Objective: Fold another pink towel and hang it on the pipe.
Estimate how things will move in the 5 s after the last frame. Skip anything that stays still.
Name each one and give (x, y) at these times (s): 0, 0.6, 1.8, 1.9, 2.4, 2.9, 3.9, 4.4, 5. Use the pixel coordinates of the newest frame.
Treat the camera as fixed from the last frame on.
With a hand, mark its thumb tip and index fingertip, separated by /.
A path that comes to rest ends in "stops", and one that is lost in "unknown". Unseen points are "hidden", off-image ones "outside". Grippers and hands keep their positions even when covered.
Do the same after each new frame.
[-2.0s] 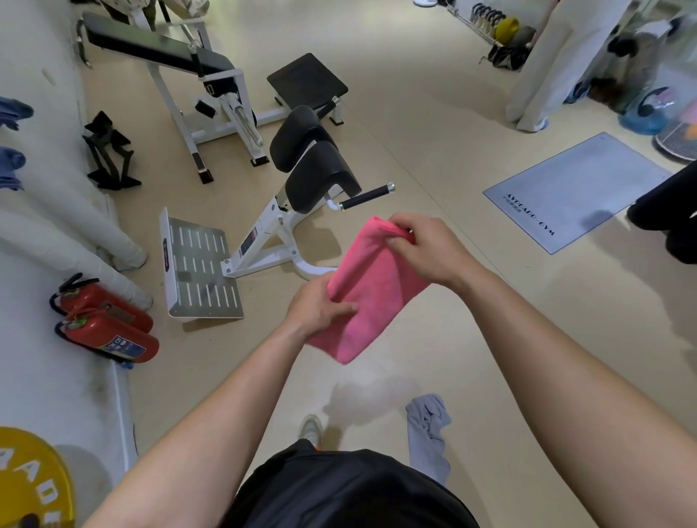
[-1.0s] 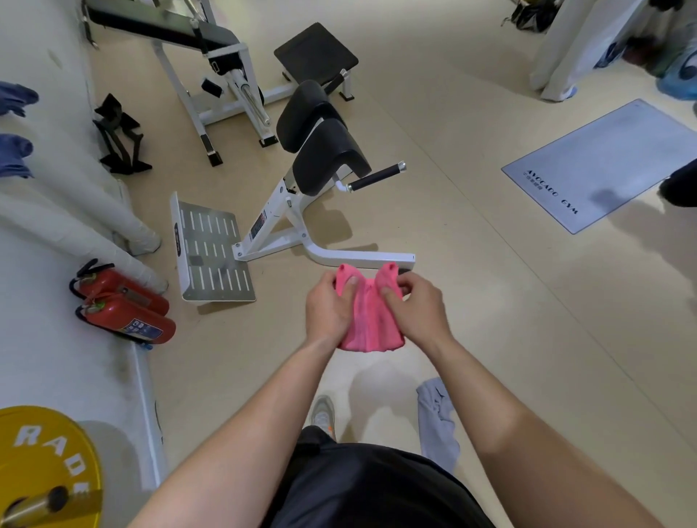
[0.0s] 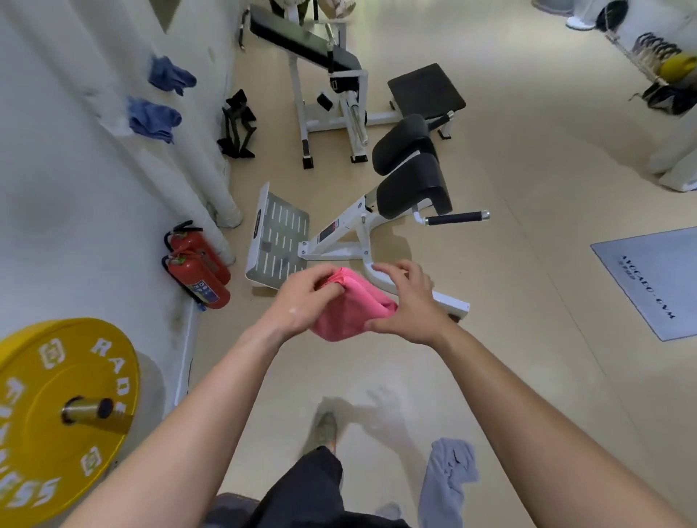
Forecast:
pink towel: (351, 306) (187, 148) outside outside outside outside outside stops
left hand: (343, 282)/(351, 286) (136, 119)/(147, 133) outside outside outside outside outside outside outside
right hand: (367, 326)/(372, 276) (204, 113)/(202, 104) outside outside outside outside outside outside outside

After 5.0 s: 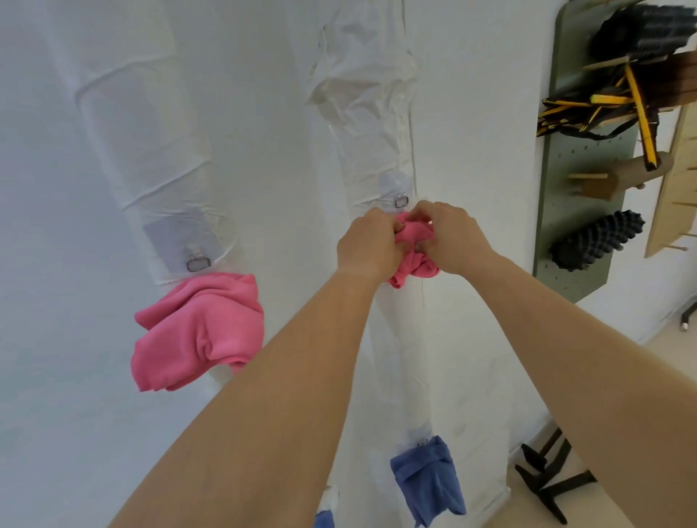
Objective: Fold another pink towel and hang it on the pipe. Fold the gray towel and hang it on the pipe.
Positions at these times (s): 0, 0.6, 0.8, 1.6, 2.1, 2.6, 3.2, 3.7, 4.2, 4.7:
pink towel: (413, 250) (403, 243) (376, 261) hidden hidden hidden hidden hidden hidden hidden
left hand: (407, 239)/(402, 244) (397, 243)/(397, 226) (319, 251)/(311, 217) unknown
right hand: (422, 246)/(409, 225) (408, 235)/(394, 211) (360, 236)/(362, 200) unknown

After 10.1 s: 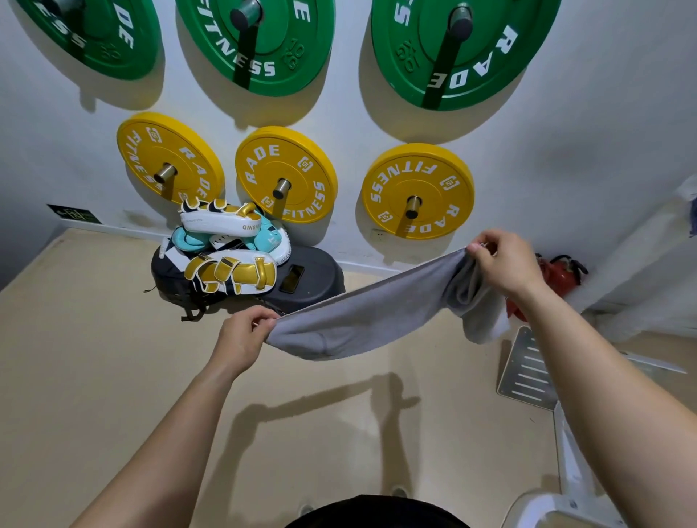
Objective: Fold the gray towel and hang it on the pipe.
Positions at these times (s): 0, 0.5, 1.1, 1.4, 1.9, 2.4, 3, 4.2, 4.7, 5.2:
gray towel: (387, 308) (364, 367) (374, 371) (358, 381) (372, 376) (391, 346) (379, 346) (367, 338) (378, 352) (372, 363)
left hand: (273, 320)/(280, 320) (364, 323)/(369, 322) (366, 341)/(369, 337) (367, 341)/(367, 340) (366, 335)/(372, 323) (366, 358)/(370, 356) (298, 350)/(303, 344) (304, 292)/(307, 295) (361, 337)/(363, 333) (369, 346)/(369, 344)
right hand: (470, 245)/(472, 254) (388, 324)/(388, 319) (376, 343)/(375, 342) (367, 349)/(375, 342) (374, 336)/(374, 339) (405, 283)/(404, 286) (454, 288)/(455, 294) (462, 293)/(459, 298) (387, 337)/(385, 340) (374, 346)/(373, 348)

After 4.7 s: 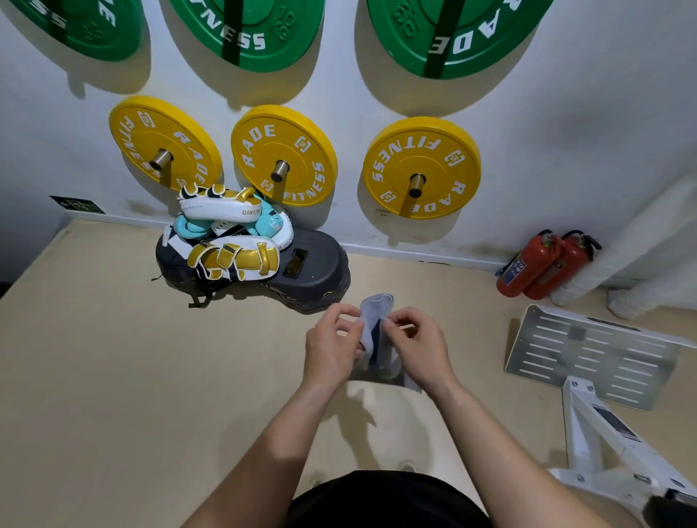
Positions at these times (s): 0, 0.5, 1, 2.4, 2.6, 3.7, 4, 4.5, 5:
gray towel: (377, 340) (371, 351) (370, 356) (353, 334) (354, 334) (374, 331) (377, 344) (378, 330) (390, 329)
left hand: (359, 325)/(361, 320) (367, 334)/(367, 333) (361, 333)/(360, 315) (359, 304)/(354, 283) (356, 312)/(344, 284) (311, 300)/(303, 310) (362, 303)/(361, 316) (378, 296)/(375, 308) (386, 300)/(385, 308)
right hand: (386, 324)/(384, 327) (373, 333)/(371, 336) (375, 328)/(375, 323) (367, 316)/(371, 302) (354, 287)/(352, 289) (444, 297)/(440, 299) (389, 315)/(393, 317) (389, 335)/(368, 306) (401, 352)/(411, 340)

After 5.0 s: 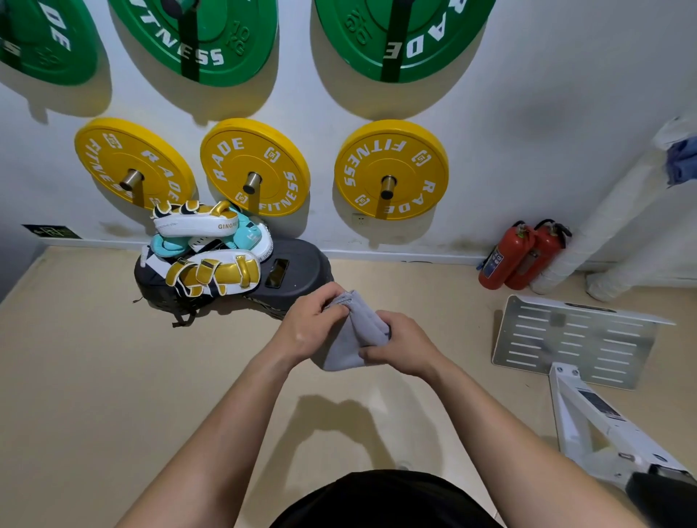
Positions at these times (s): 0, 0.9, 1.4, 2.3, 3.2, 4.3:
gray towel: (351, 332) (589, 204) outside outside outside outside
left hand: (344, 304)/(344, 312) (556, 159)/(538, 178) outside unknown
right hand: (364, 355)/(375, 341) (640, 167)/(636, 194) outside unknown

